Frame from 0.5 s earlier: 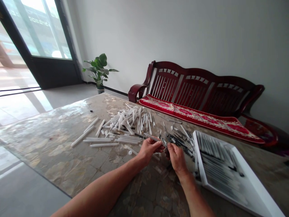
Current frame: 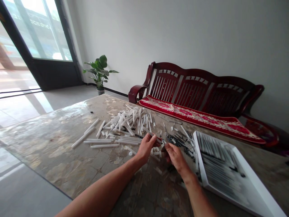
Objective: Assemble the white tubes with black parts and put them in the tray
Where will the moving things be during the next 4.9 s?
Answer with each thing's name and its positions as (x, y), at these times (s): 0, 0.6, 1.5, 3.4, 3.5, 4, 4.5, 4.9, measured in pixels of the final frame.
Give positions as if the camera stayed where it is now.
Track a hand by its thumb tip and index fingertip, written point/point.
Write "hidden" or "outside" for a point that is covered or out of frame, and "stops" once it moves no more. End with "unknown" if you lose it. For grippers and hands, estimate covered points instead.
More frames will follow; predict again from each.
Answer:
white pen tube: (153, 136) (160, 138) (165, 142) (222, 163) (219, 162) hidden hidden hidden
white pen tube: hidden hidden hidden hidden hidden hidden (151, 125) (151, 132)
left hand: (158, 135)/(157, 138) (156, 139)/(157, 139) (157, 142)/(158, 141) (150, 135)/(153, 132) (149, 135)/(153, 133) (151, 135)/(152, 137) (144, 133)/(147, 127) (151, 134)/(153, 133)
right hand: (163, 144)/(162, 152) (173, 145)/(171, 143) (175, 144)/(171, 142) (229, 167)/(224, 166) (228, 165)/(223, 165) (166, 137)/(167, 134) (152, 132)/(154, 133) (164, 134)/(165, 139)

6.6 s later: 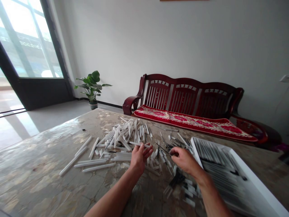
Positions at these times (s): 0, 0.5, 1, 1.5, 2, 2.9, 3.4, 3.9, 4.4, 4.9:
white pen tube: (140, 145) (139, 145) (148, 147) (146, 146) (147, 146) (149, 147) (150, 148) stops
left hand: (145, 142)/(143, 145) (142, 143)/(142, 145) (152, 145)/(151, 147) (149, 145)/(149, 146) (150, 147)/(149, 145) (153, 147)/(150, 147) (154, 148)/(151, 147) (155, 148)/(151, 147) (156, 149)/(152, 149) (158, 150)/(154, 151)
right hand: (174, 157)/(169, 155) (172, 161)/(165, 159) (168, 156)/(164, 154) (162, 154)/(162, 156) (182, 154)/(178, 153) (168, 151)/(166, 151) (162, 152)/(161, 151) (163, 152)/(161, 152) (164, 150)/(162, 154) (164, 150)/(163, 158)

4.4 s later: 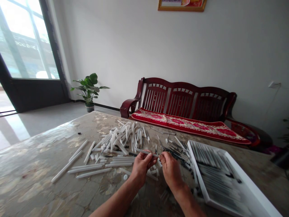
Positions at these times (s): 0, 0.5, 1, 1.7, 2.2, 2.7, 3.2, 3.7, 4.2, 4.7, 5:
white pen tube: (147, 153) (148, 153) (148, 154) (148, 153) (148, 153) (153, 153) (156, 155) (150, 152) (140, 148) (142, 150) (144, 150)
left hand: (153, 153)/(149, 153) (155, 154)/(151, 155) (155, 154)/(151, 155) (155, 155)/(151, 156) (156, 156)/(152, 155) (153, 158)/(155, 160) (152, 158)/(156, 155) (153, 152)/(153, 149) (144, 145)/(143, 148) (148, 147)/(146, 150) (148, 147)/(146, 150)
right hand: (161, 154)/(159, 158) (161, 153)/(160, 162) (160, 155)/(159, 162) (160, 155)/(159, 164) (160, 154)/(159, 166) (166, 152)/(162, 148) (163, 151)/(162, 153) (161, 152)/(161, 154) (161, 166)/(159, 167) (162, 162)/(159, 160) (162, 154)/(163, 152)

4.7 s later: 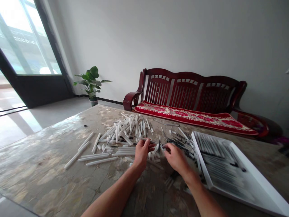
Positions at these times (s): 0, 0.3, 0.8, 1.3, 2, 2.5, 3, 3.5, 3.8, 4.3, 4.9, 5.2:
white pen tube: (146, 141) (148, 141) (152, 142) (153, 142) (160, 145) (218, 155) (210, 154) hidden hidden hidden hidden hidden
left hand: (152, 137)/(150, 141) (152, 138)/(150, 141) (156, 140)/(154, 142) (156, 143)/(154, 142) (163, 147)/(160, 144) (149, 138)/(150, 137) (148, 137)/(148, 137) (142, 135)/(143, 135) (135, 134)/(135, 133) stops
right hand: (166, 152)/(163, 150) (166, 144)/(167, 143) (163, 144)/(164, 142) (162, 145)/(163, 146) (168, 149)/(164, 148) (225, 156)/(220, 156) (218, 157)/(214, 156) (197, 149)/(192, 149) (161, 143)/(157, 142) (144, 141)/(146, 139) (139, 137)/(143, 136) (144, 139)/(146, 139)

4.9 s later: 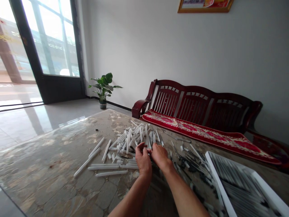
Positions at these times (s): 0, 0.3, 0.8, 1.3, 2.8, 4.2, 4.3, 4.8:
white pen tube: (149, 143) (150, 146) (169, 163) (163, 156) (164, 157) (166, 158) stops
left hand: (145, 148)/(144, 144) (147, 147)/(146, 144) (170, 154)/(169, 158) (164, 155)/(163, 156) (166, 157)/(165, 157) (169, 158)/(167, 158) stops
right hand: (150, 149)/(153, 149) (155, 153)/(157, 153) (174, 165)/(172, 167) (191, 158)/(185, 157) (191, 171)/(189, 170) (182, 163)/(180, 161) (182, 164)/(180, 161) (181, 163)/(179, 165)

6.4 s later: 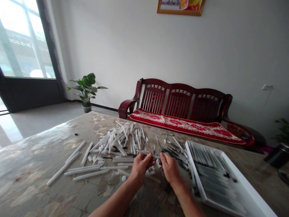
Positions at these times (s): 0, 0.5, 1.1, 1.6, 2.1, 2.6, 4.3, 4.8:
white pen tube: (147, 154) (146, 153) (143, 151) (147, 153) (153, 150) (158, 155) (209, 155) hidden
left hand: (153, 153)/(150, 154) (153, 152)/(149, 154) (148, 149)/(145, 151) (147, 149)/(146, 153) (152, 156)/(153, 158) (152, 159)/(155, 158) (148, 158)/(151, 153) (149, 159)/(152, 156)
right hand: (161, 152)/(160, 163) (158, 154)/(158, 161) (168, 148)/(165, 154) (172, 172)/(168, 167) (169, 160)/(166, 157) (166, 154)/(161, 153) (208, 156)/(203, 156) unknown

